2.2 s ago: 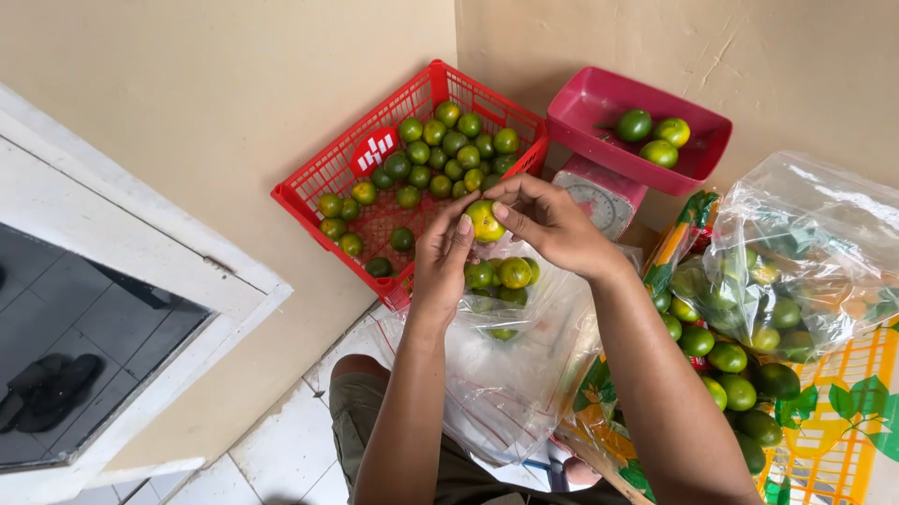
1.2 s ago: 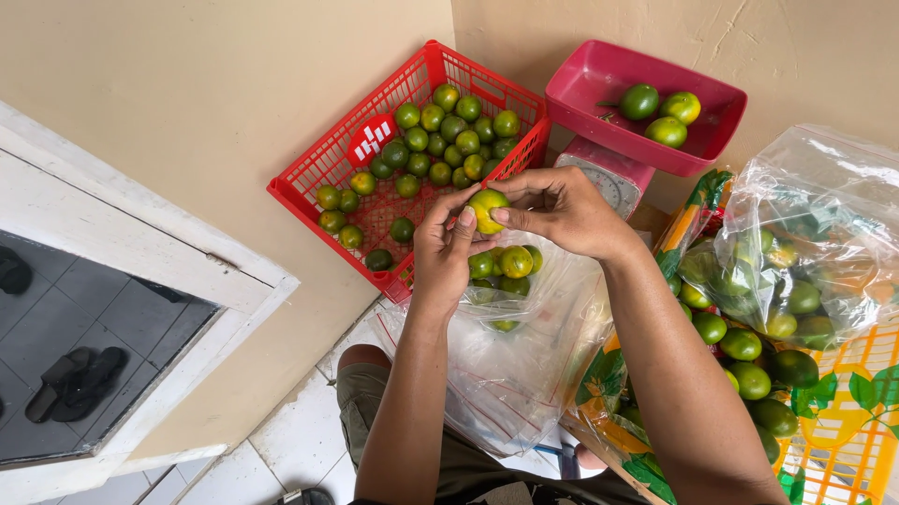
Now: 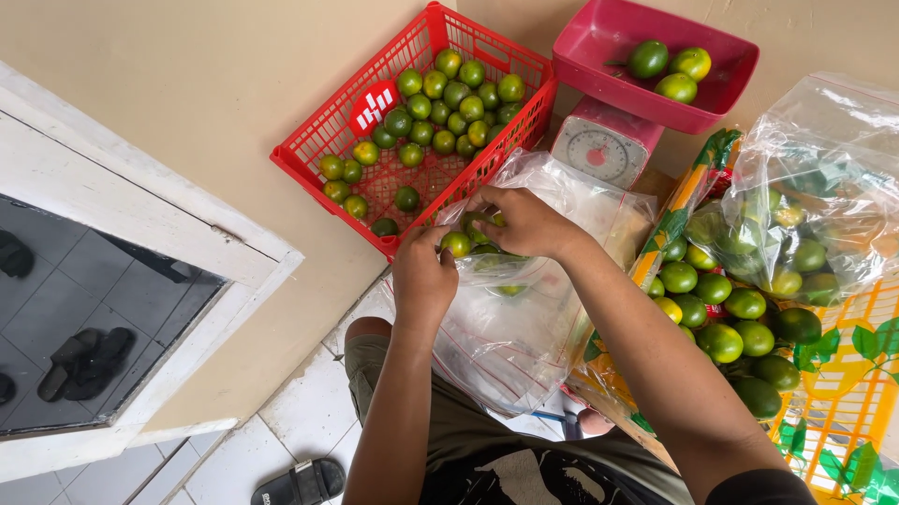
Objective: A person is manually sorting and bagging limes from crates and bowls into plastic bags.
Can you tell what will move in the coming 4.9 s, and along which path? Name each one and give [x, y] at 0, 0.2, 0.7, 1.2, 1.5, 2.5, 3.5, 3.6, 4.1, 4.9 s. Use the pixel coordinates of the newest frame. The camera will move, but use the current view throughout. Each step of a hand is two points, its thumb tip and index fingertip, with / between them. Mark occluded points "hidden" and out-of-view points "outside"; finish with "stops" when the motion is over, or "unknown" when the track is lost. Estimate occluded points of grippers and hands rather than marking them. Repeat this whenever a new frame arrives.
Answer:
yellow-green lime: [494, 222] [498, 229] [516, 226] [516, 226] [516, 226] hidden hidden hidden hidden hidden
dark green lime: [648, 59] [648, 59] [648, 59] [648, 59] [648, 59] [646, 59] [555, 98] [527, 121] [505, 152] [498, 177]
clear zip bag of limes: [485, 245] [487, 245] [489, 239] [492, 239] [490, 238] [506, 236] stops
left hand: [449, 251]/[449, 228] [452, 255]/[454, 236] [452, 262]/[455, 224] [454, 264]/[451, 218] [449, 251]/[447, 213] [597, 105]/[601, 78] [549, 86]/[545, 71] [518, 116]/[522, 97] [504, 159]/[492, 128] [478, 170]/[491, 150]
right hand: [475, 226]/[467, 212] [489, 260]/[474, 210] [510, 279]/[491, 173] [516, 278]/[495, 191] [512, 279]/[487, 190] [653, 75]/[656, 49] [537, 130]/[560, 62] [527, 135]/[533, 93] [503, 162]/[509, 127] [488, 194]/[492, 154]

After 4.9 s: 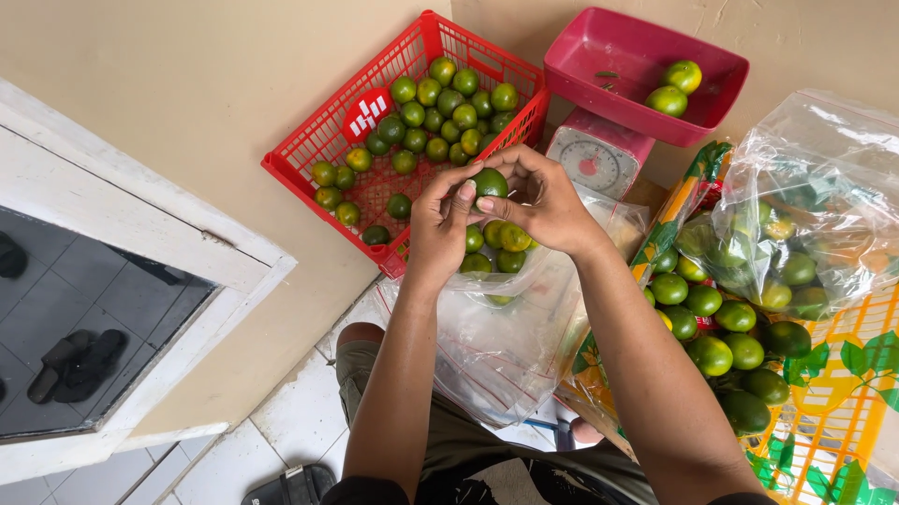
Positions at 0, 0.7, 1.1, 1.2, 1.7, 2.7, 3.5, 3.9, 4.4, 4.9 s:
dark green lime: [487, 188] [497, 260] [497, 260] [497, 260] hidden hidden hidden hidden hidden hidden
light green lime: [666, 101] [666, 101] [666, 101] [666, 101] [666, 101] [628, 73] [487, 179] [480, 187] stops
left hand: [467, 181]/[480, 161] [447, 195]/[453, 190] [481, 201]/[476, 198] [482, 200]/[475, 197] [534, 167]/[527, 165] [597, 88]/[588, 77] [472, 180]/[467, 155] [468, 195]/[466, 164] [474, 191]/[470, 166] [468, 188]/[474, 164]
right hand: [477, 205]/[481, 165] [496, 235]/[486, 215] [488, 216]/[483, 207] [493, 204]/[487, 199] [574, 131]/[569, 118] [613, 96]/[639, 53] [488, 183]/[484, 153] [482, 193]/[479, 165] stops

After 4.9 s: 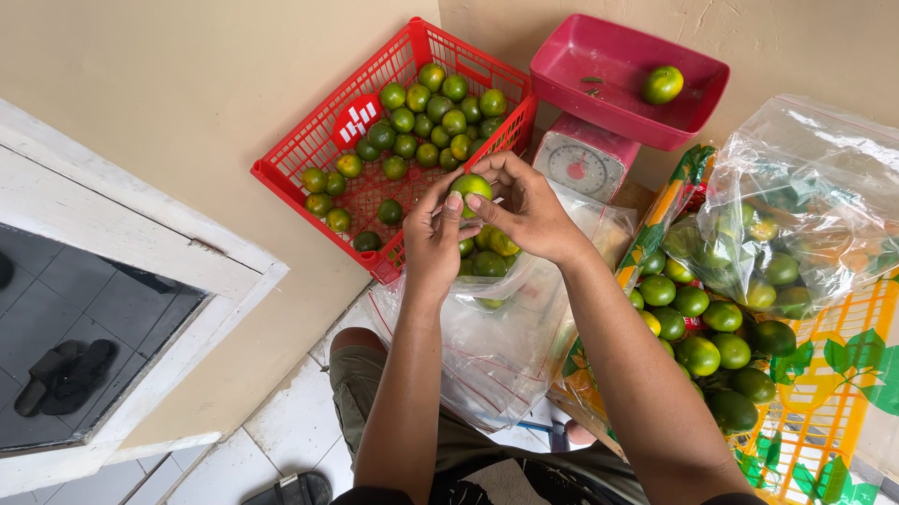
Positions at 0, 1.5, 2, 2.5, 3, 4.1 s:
light green lime: [471, 195] [467, 218] hidden hidden hidden hidden
green lime with yellow patch: [663, 84] [663, 84] [663, 84] [647, 87] [621, 67] [490, 179]
left hand: [456, 193]/[462, 169] [467, 227]/[473, 202] [515, 163]/[530, 136] [607, 123]/[616, 106] [584, 104]/[583, 86] [474, 178]/[479, 145]
right hand: [469, 202]/[471, 168] [481, 260]/[467, 193] [550, 143]/[550, 106] [643, 107]/[659, 75] [607, 57]/[623, 63] [495, 183]/[497, 157]

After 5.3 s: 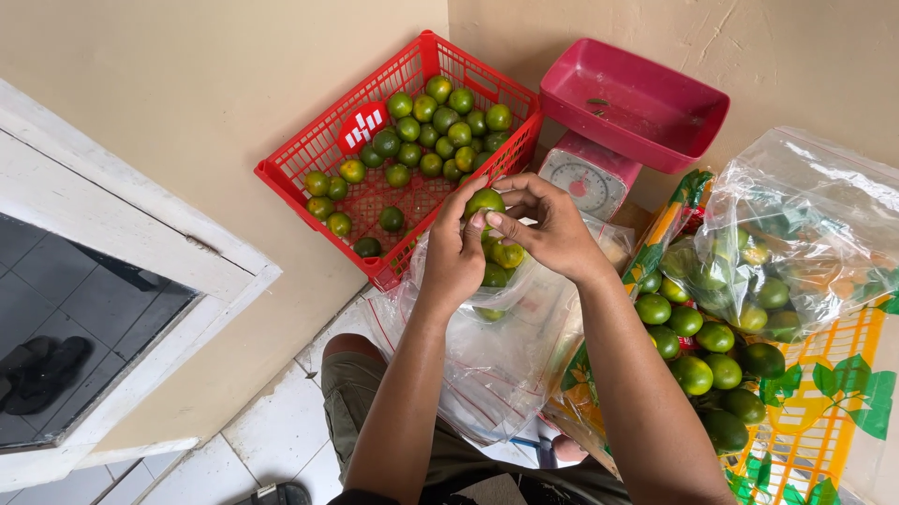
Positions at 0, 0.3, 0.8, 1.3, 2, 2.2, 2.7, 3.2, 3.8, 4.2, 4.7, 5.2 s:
green lime with yellow patch: [485, 208] [490, 221] [473, 230] [473, 230] [473, 230] [473, 230] [473, 230] [473, 230] hidden hidden hidden hidden
clear zip bag of limes: [490, 267] [490, 267] [471, 258] [477, 259] [483, 259] [482, 259] [481, 259] [487, 266] [485, 251] [472, 242] [461, 233] [492, 246]
left hand: [479, 212]/[483, 174] [465, 223]/[477, 196] [440, 286]/[428, 267] [453, 297]/[426, 262] [456, 286]/[425, 258] [450, 285]/[416, 261] [451, 284]/[426, 256] [456, 282]/[449, 263] [435, 255]/[428, 250] [396, 231]/[384, 240] [397, 224]/[396, 223] [386, 211]/[376, 210]
right hand: [486, 220]/[490, 184] [492, 217]/[491, 202] [505, 231]/[495, 214] [510, 238]/[516, 199] [531, 223]/[531, 211] [537, 214]/[542, 206] [524, 234]/[527, 227] [506, 229]/[515, 238] [538, 195]/[559, 166] [525, 198]/[522, 208] [508, 254]/[509, 156] [597, 170]/[598, 175]

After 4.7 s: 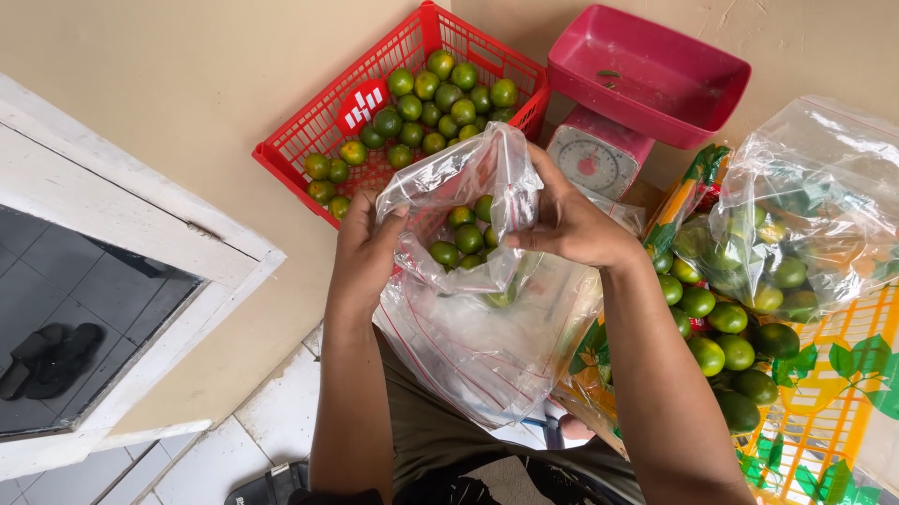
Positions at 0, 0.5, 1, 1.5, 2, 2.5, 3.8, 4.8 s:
clear zip bag of limes: [468, 219] [498, 232] [495, 226] [506, 223] [507, 234] [503, 226] [504, 253] [482, 261]
left hand: [400, 210]/[399, 209] [389, 196]/[379, 195] [401, 147]/[398, 131] [442, 237]/[438, 222] [372, 237]/[380, 219] [358, 237]/[324, 199] [411, 209]/[401, 212] [391, 230]/[381, 236]
right hand: [515, 238]/[516, 136] [609, 148]/[609, 154] [550, 206]/[556, 216] [601, 169]/[578, 151] [645, 161]/[642, 151] [614, 154]/[616, 93] [446, 216]/[439, 213] [417, 234]/[423, 226]

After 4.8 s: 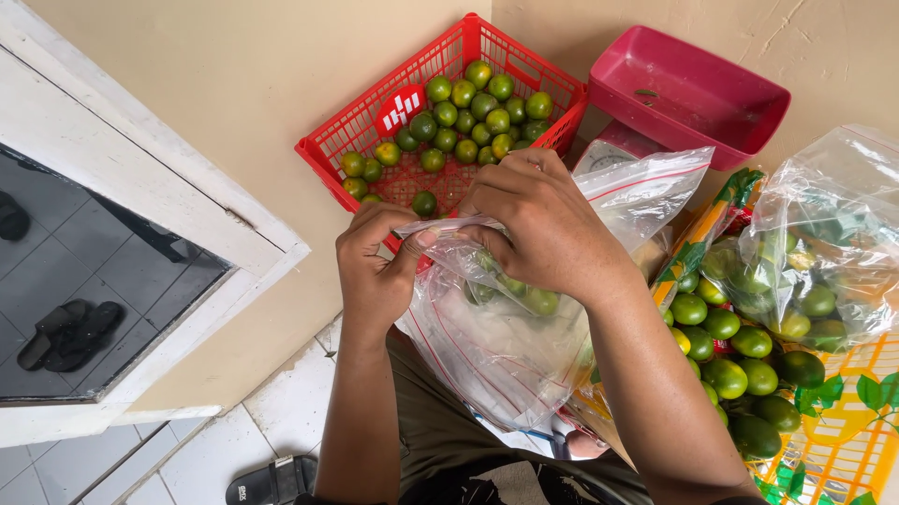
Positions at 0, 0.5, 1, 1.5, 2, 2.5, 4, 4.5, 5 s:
left hand: [433, 225]/[423, 230] [429, 223]/[427, 225] [443, 224]/[431, 215] [419, 227]/[417, 230] [438, 228]/[429, 224] [454, 236]/[440, 214] [461, 238]/[462, 229] [446, 227]/[448, 225] [474, 234]/[478, 232]
right hand: [460, 230]/[466, 222] [470, 216]/[464, 219] [448, 234]/[460, 225] [455, 227]/[455, 225] [454, 220]/[453, 224] [476, 217]/[471, 223] [479, 231]/[491, 229] [510, 228]/[518, 220] [515, 234]/[523, 223]

